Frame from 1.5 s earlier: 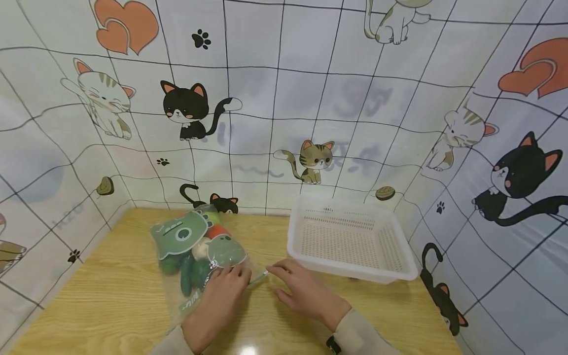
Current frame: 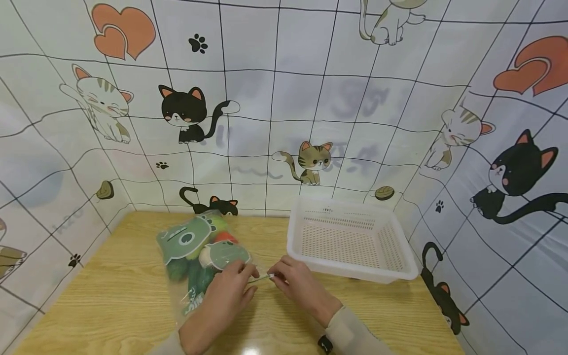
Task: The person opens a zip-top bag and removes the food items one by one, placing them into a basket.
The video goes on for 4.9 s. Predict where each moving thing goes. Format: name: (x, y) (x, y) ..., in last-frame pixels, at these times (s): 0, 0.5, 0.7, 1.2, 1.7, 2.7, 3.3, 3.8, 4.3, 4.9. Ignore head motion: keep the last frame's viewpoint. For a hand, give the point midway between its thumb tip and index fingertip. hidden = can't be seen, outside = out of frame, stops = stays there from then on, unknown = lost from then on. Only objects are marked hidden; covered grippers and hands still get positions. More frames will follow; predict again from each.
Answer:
clear zip-top bag with green cartoon print: (205, 257) (212, 256) (219, 256) (238, 252) (236, 254) (241, 256) stops
cream garlic bulb: (207, 256) (217, 260) (223, 260) hidden hidden (245, 261) stops
left hand: (259, 285) (252, 277) (257, 277) (268, 281) (278, 282) (250, 288) (224, 298) (207, 305) (211, 307) (247, 297)
right hand: (273, 278) (278, 281) (281, 286) (281, 289) (281, 281) (300, 276) (306, 273) stops

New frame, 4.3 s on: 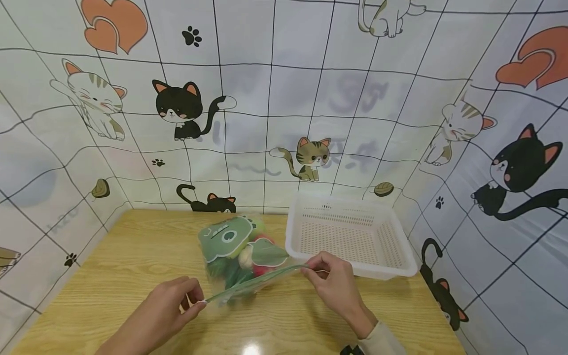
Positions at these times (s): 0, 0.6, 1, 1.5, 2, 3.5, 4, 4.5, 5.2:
clear zip-top bag with green cartoon print: (241, 259) (241, 257) (241, 257) (241, 261) (235, 264) (223, 267) (219, 268) stops
small red apple: (261, 270) (261, 274) (261, 276) (256, 271) (256, 271) (256, 271) (256, 271) (245, 270) (251, 277)
cream garlic bulb: (246, 257) (246, 257) (247, 256) hidden hidden hidden hidden hidden (239, 269)
left hand: (209, 306) (244, 296) (253, 293) (255, 267) (237, 271) (236, 261) (238, 259) (239, 260) (233, 260)
right hand: (307, 272) (306, 272) (307, 274) (306, 275) (286, 278) (281, 274) (273, 269) (254, 274) (257, 275)

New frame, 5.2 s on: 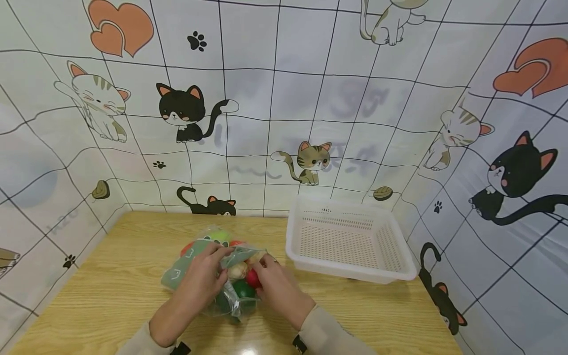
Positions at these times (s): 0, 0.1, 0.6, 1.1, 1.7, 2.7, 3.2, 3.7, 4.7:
small red apple: (256, 278) (256, 279) (260, 280) (263, 274) (287, 251) (368, 250) (370, 260) (372, 260) (378, 262)
right hand: (257, 277) (258, 280) (256, 277) (258, 277) (288, 256) (371, 249) (374, 254) (363, 243) (265, 280)

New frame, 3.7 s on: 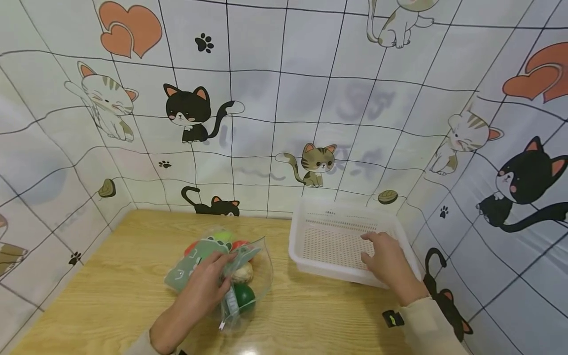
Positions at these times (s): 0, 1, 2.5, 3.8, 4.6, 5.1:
dark green lime: (243, 297) (243, 297) (242, 303) (271, 285) (291, 270) (307, 261)
left hand: (237, 267) (241, 270) (237, 280) (242, 277) stops
right hand: (366, 247) (267, 282) (241, 304) (267, 288) (287, 272) (303, 263)

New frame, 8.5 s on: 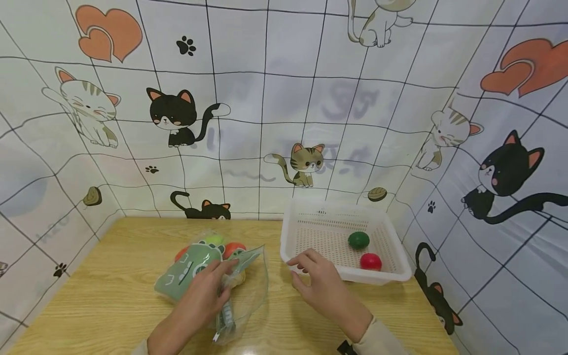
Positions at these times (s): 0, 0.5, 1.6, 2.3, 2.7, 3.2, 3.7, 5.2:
cream garlic bulb: (236, 278) (236, 278) (231, 279) (232, 283) (236, 287) (239, 289) (247, 285) (289, 250)
left hand: (238, 276) (235, 284) (227, 272) stops
right hand: (293, 271) (250, 285) (239, 279) (235, 282) (235, 289) (237, 290) (246, 287) (291, 244)

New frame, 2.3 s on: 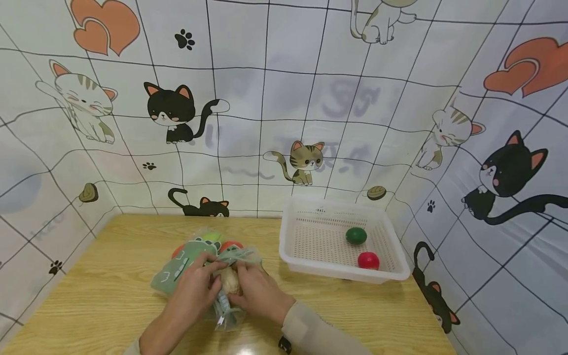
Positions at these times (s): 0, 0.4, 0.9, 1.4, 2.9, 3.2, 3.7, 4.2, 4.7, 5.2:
cream garlic bulb: (231, 281) (234, 286) (238, 287) (246, 284) (288, 249) (300, 243) (316, 235) (332, 236) (340, 249) (343, 253)
right hand: (233, 280) (234, 288) (235, 289) (244, 286) (290, 243) (302, 236) (317, 227) (334, 229) (342, 241) (348, 248)

